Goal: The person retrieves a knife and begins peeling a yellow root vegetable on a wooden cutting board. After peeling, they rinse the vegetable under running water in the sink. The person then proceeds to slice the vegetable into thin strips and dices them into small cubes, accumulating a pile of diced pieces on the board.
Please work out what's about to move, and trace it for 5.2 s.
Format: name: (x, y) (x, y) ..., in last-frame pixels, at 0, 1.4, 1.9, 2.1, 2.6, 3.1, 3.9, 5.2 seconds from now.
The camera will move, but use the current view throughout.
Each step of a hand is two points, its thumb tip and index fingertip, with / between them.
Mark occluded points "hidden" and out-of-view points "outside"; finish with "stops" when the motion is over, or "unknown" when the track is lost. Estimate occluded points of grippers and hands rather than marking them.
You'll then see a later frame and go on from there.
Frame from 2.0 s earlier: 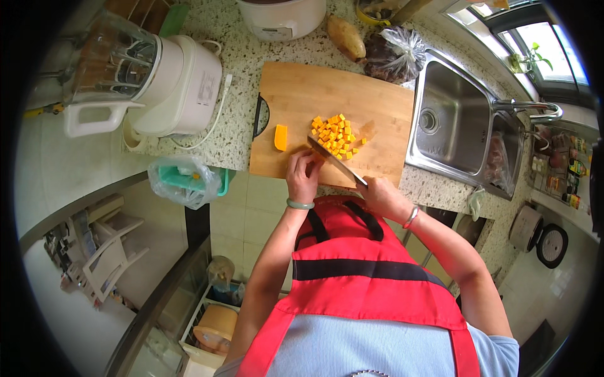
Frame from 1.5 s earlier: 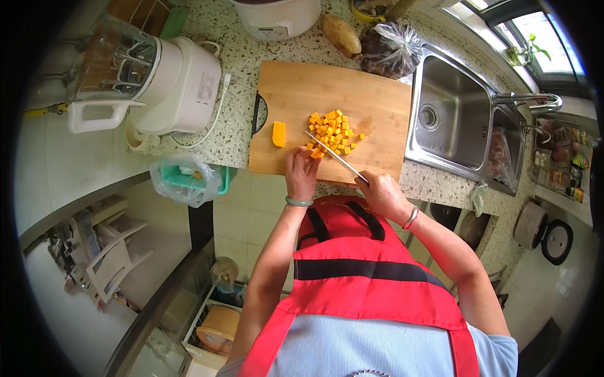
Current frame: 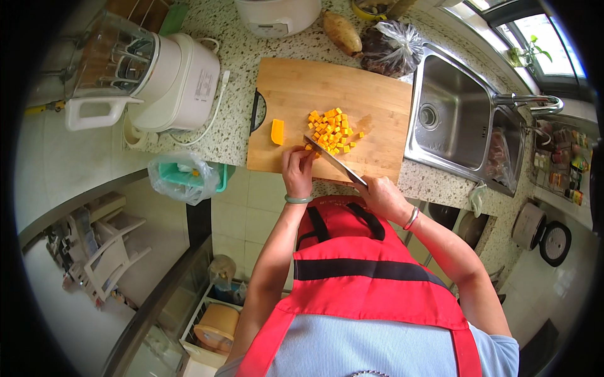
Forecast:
steel cleaver with black handle: (337, 162) (332, 159) (329, 157) (340, 145) (337, 158) (332, 157) stops
orange-yellow vegetable chunk: (277, 132) (277, 132) (277, 130) (293, 138) (307, 145) (307, 150) (305, 150) (310, 150)
left hand: (313, 154)/(307, 153) (297, 148)/(295, 143) (282, 135)/(273, 124) (292, 143)/(291, 134) (304, 152)/(298, 149) stops
right hand: (356, 185)/(362, 188) (350, 185)/(354, 188) (347, 181)/(353, 186) (356, 170)/(362, 176) (354, 176)/(359, 178) (356, 177)/(365, 180) (351, 171)/(361, 175) (353, 176)/(360, 178)

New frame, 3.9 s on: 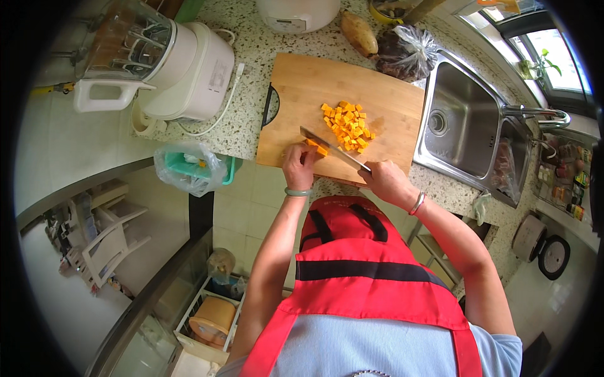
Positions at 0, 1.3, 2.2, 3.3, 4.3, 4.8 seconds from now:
steel cleaver with black handle: (337, 152) (338, 156) (330, 159) (356, 175) (345, 160) (347, 162)
orange-yellow vegetable chunk: (316, 148) (321, 149) (318, 147) (332, 143) (316, 149) (310, 144)
left hand: (312, 148)/(308, 150) (315, 149)/(309, 150) (311, 151)/(308, 150) (326, 144)/(327, 135) (316, 155)/(313, 140) (316, 148)/(308, 136)
right hand: (361, 172)/(370, 176) (362, 177)/(369, 180) (355, 181)/(358, 176) (387, 194)/(385, 176) (361, 192)/(358, 192) (363, 194)/(362, 191)

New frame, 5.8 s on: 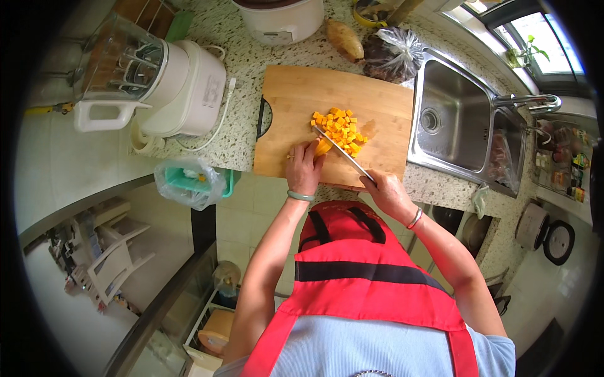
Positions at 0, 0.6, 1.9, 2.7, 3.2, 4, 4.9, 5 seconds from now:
steel cleaver with black handle: (345, 155) (349, 162) (336, 156) (339, 162) (332, 155) (337, 166) stops
orange-yellow vegetable chunk: (321, 148) (318, 151) (316, 150) (314, 153) stops
left hand: (321, 156)/(314, 141) (320, 158)/(312, 148) (319, 158)/(311, 148) (317, 159)/(309, 150) (317, 160)/(310, 148) (318, 160)/(309, 152) stops
right hand: (364, 179)/(367, 179) (368, 185)/(374, 188) (355, 178)/(361, 181) (359, 187)/(366, 189) (352, 177)/(358, 180) (359, 191)/(366, 192) stops

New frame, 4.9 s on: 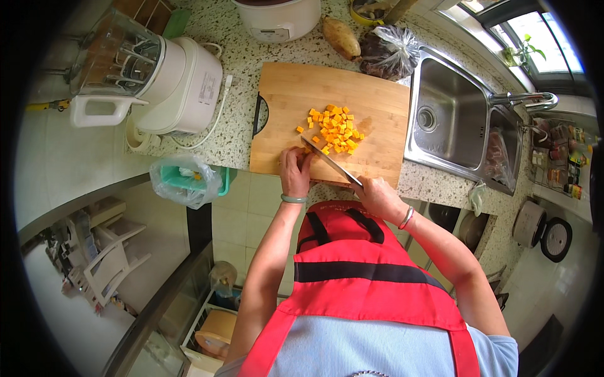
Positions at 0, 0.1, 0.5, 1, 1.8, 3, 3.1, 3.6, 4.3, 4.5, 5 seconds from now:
steel cleaver with black handle: (333, 163) (332, 162) (327, 161) (344, 158) (362, 163) (357, 169) (354, 167) (355, 161) (387, 129) (385, 130) (379, 130)
left hand: (311, 155)/(302, 150) (310, 155)/(302, 151) (310, 155)/(303, 151) (312, 146)/(306, 134) (345, 128)/(352, 115) (358, 138)/(347, 120) (352, 137)/(343, 122) (340, 126)/(332, 118) (351, 147)/(325, 120) (344, 149)/(320, 121) (343, 126)/(322, 105)
right hand: (353, 187)/(362, 189) (353, 187)/(361, 189) (348, 184)/(355, 185) (370, 181)/(372, 170) (389, 181)/(384, 156) (352, 189)/(354, 201) (349, 190)/(352, 201) (358, 185)/(362, 197) (389, 146)/(389, 159) (384, 152)/(396, 156) (379, 153)/(395, 158)

